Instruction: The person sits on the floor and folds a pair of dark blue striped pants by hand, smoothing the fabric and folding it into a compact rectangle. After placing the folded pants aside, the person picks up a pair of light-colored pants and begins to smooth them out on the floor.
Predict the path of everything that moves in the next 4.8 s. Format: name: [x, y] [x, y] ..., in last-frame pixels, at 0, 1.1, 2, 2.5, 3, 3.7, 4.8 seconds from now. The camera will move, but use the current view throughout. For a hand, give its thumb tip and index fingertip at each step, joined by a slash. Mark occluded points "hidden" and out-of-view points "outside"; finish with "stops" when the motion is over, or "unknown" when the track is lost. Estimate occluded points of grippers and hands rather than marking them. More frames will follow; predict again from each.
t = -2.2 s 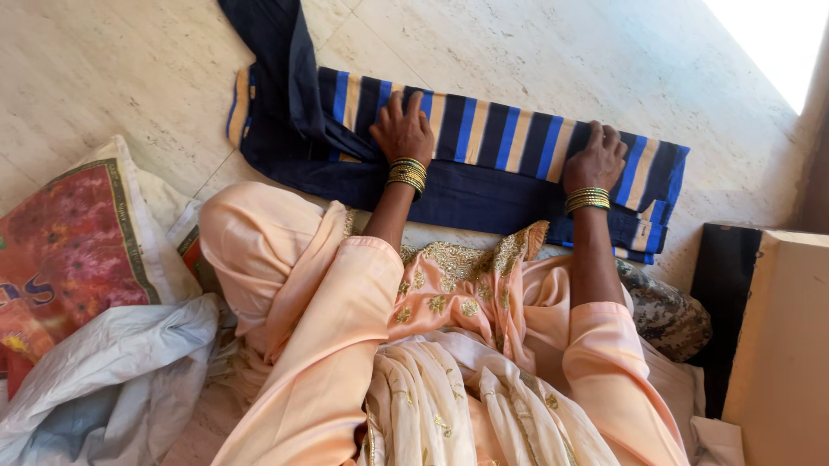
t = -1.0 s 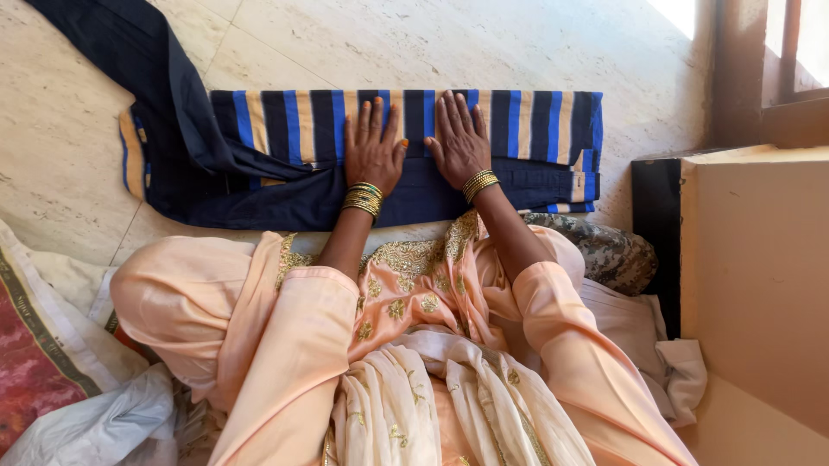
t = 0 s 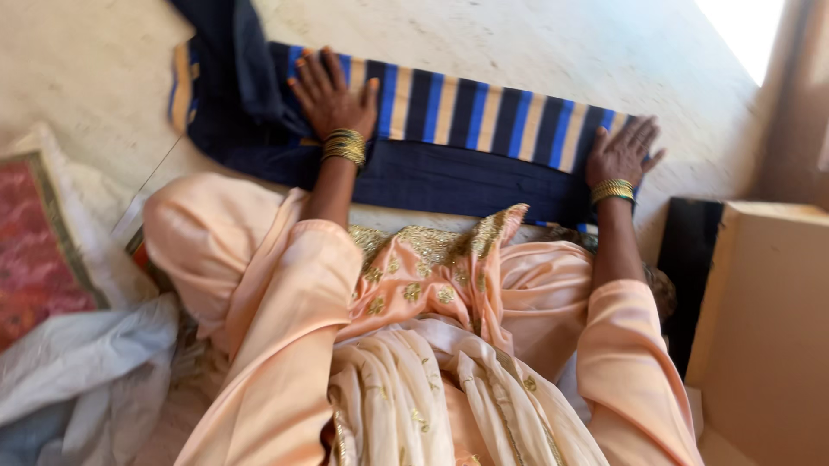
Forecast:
dark blue striped garment: [408, 140] [394, 128] [416, 119] [413, 112] [410, 119] [415, 121] [421, 117]
left hand: [377, 77]/[325, 44] [298, 3]/outside [386, 143]/[383, 120] [373, 132]/[375, 131] [378, 129]/[380, 127] [348, 90]/[343, 87] [400, 100]/[397, 92]
right hand: [602, 126]/[645, 114] [504, 135]/[519, 110] [485, 127]/[489, 115] [428, 25]/[451, 16] [548, 118]/[549, 115] [576, 95]/[577, 94] [577, 104]/[594, 98]

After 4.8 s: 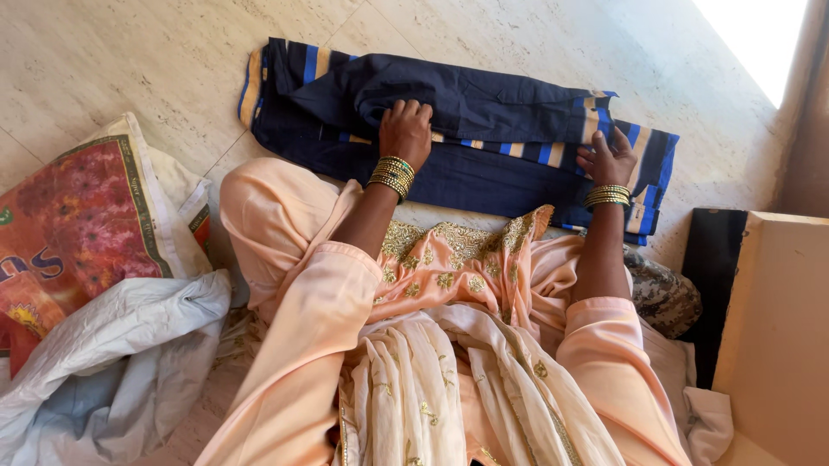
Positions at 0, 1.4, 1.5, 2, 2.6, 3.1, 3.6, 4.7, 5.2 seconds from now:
dark blue striped garment: [447, 140] [447, 136] [453, 137] [452, 141] [448, 144] [453, 137] [444, 126] [431, 124] [443, 128]
left hand: [428, 123]/[426, 115] [478, 125]/[472, 85] [474, 124]/[462, 81] [429, 98]/[393, 66] [315, 74]/[302, 71] [464, 119]/[456, 85] [438, 101]/[420, 66] [509, 128]/[497, 88] [552, 138]/[546, 96]
right hand: [598, 131]/[614, 126] [487, 127]/[509, 94] [496, 124]/[522, 91] [507, 129]/[536, 100] [507, 130]/[537, 99] [468, 137]/[483, 100] [476, 134]/[496, 93] [555, 110]/[583, 107] [643, 125]/[655, 120]

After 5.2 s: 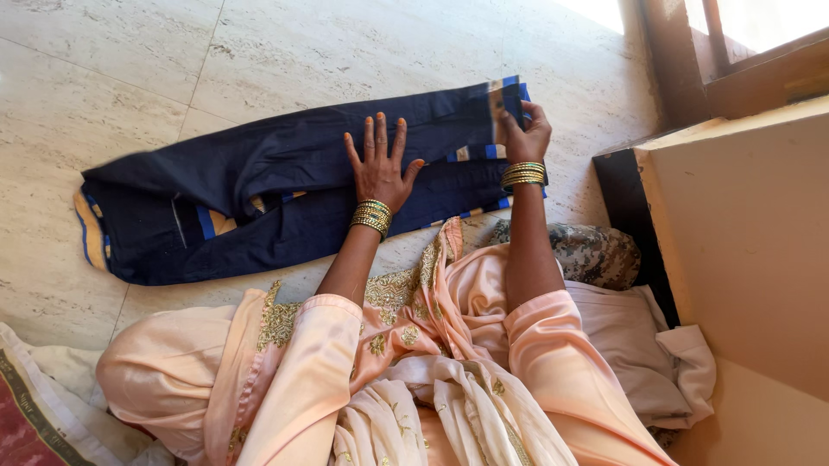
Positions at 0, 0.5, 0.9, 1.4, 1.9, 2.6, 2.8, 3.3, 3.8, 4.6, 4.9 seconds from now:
dark blue striped garment: [317, 185] [308, 174] [315, 175] [310, 182] [305, 176] [303, 178] [305, 179] [301, 174] [301, 178] stops
left hand: [423, 159]/[401, 120] [410, 151]/[384, 113] [364, 148]/[327, 113] [286, 148]/[233, 130] [255, 144]/[201, 133] [397, 163]/[366, 127] [391, 162]/[357, 126] [382, 153]/[354, 121] [361, 158]/[339, 127] [309, 185]/[272, 167] [312, 194]/[276, 174]
right hand: [504, 112]/[513, 104] [449, 124]/[472, 95] [439, 133]/[461, 99] [444, 129]/[471, 92] [449, 128]/[472, 95] [395, 152]/[413, 107] [456, 113]/[492, 77] [444, 122]/[470, 84] [392, 155]/[398, 117] [343, 172]/[338, 141] [258, 137]/[248, 113]

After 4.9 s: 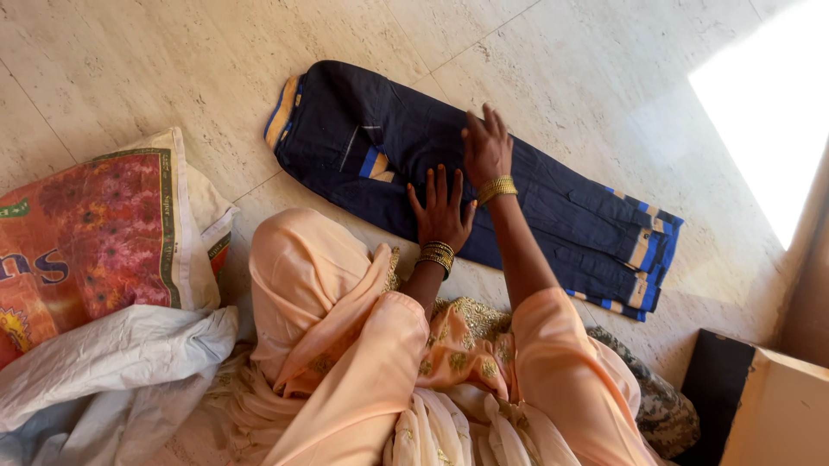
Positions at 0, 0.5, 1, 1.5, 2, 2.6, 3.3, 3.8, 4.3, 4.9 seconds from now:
dark blue striped garment: [466, 185] [468, 183] [464, 184] [488, 200] [479, 198] [482, 195] [481, 192] [480, 197] [475, 193] [454, 178]
left hand: [473, 202]/[457, 170] [474, 200]/[456, 169] [474, 200]/[456, 171] [440, 179]/[432, 189] [506, 213]/[508, 179] [473, 164]/[454, 136] [548, 223]/[545, 181] [537, 228]/[535, 190] [598, 275]/[606, 231] [549, 179]/[553, 181]
right hand: [465, 134]/[469, 112] [457, 96]/[460, 95] [508, 196]/[532, 167] [550, 226]/[577, 202] [506, 219]/[533, 190] [588, 214]/[625, 199] [551, 214]/[584, 191] [575, 209]/[609, 191] [642, 249]/[683, 266] [602, 229]/[625, 220]

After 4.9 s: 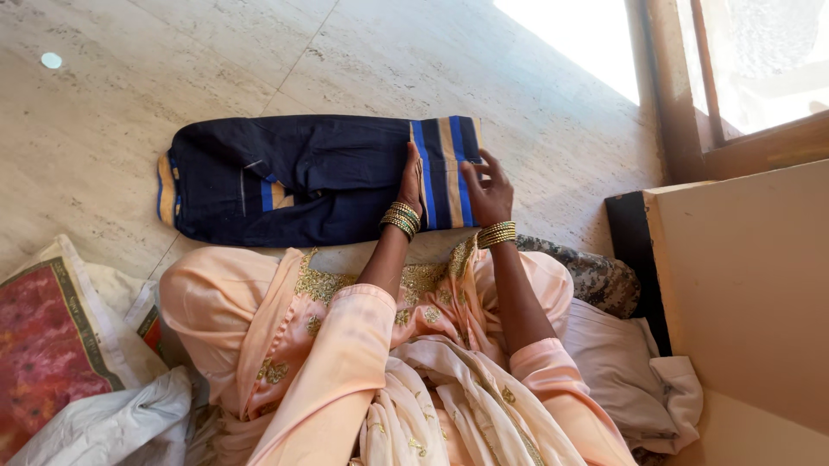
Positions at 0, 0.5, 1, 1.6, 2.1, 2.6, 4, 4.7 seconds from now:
dark blue striped garment: [324, 179] [319, 177] [314, 177] [315, 174] [314, 177] [314, 175] [315, 169] [309, 193]
left hand: [410, 144]/[421, 143] [441, 177]/[425, 145] [439, 183]/[425, 151] [456, 151]/[450, 117] [422, 146]/[404, 118] [444, 183]/[432, 152] [445, 190]/[424, 158] [379, 194]/[381, 184]
right hand: [462, 168]/[482, 151] [446, 164]/[459, 137] [438, 133]/[458, 106] [468, 146]/[488, 119] [472, 158]/[494, 136] [449, 180]/[469, 154] [462, 175]/[476, 167] [416, 207]/[428, 188]

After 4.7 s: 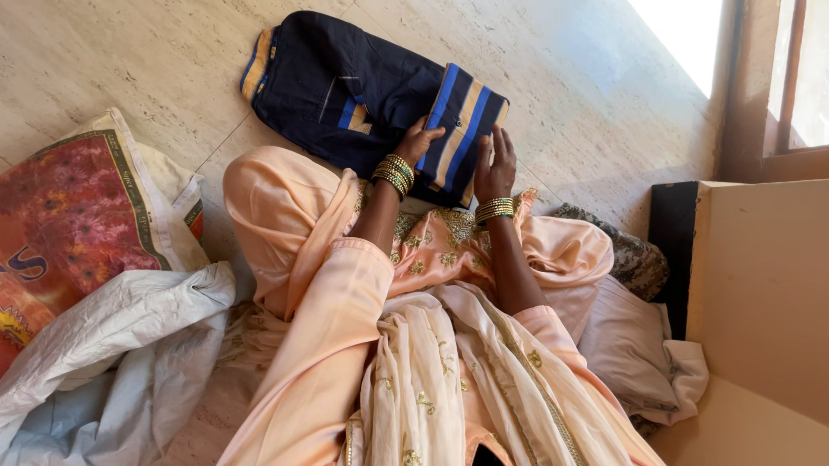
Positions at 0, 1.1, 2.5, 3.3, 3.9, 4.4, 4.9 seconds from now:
dark blue striped garment: [376, 110] [372, 103] [372, 108] [374, 109] [374, 104] [379, 108] [420, 67]
left hand: [442, 125]/[443, 117] [415, 130]/[392, 116] [455, 137]/[430, 104] [431, 126]/[404, 100] [439, 139]/[416, 109] [467, 173]/[444, 135] [451, 132]/[432, 105]
right hand: [483, 138]/[496, 123] [447, 122]/[463, 94] [501, 93]/[529, 74] [494, 127]/[520, 108] [463, 137]/[491, 112] [476, 135]/[480, 117] [480, 150]/[481, 141]

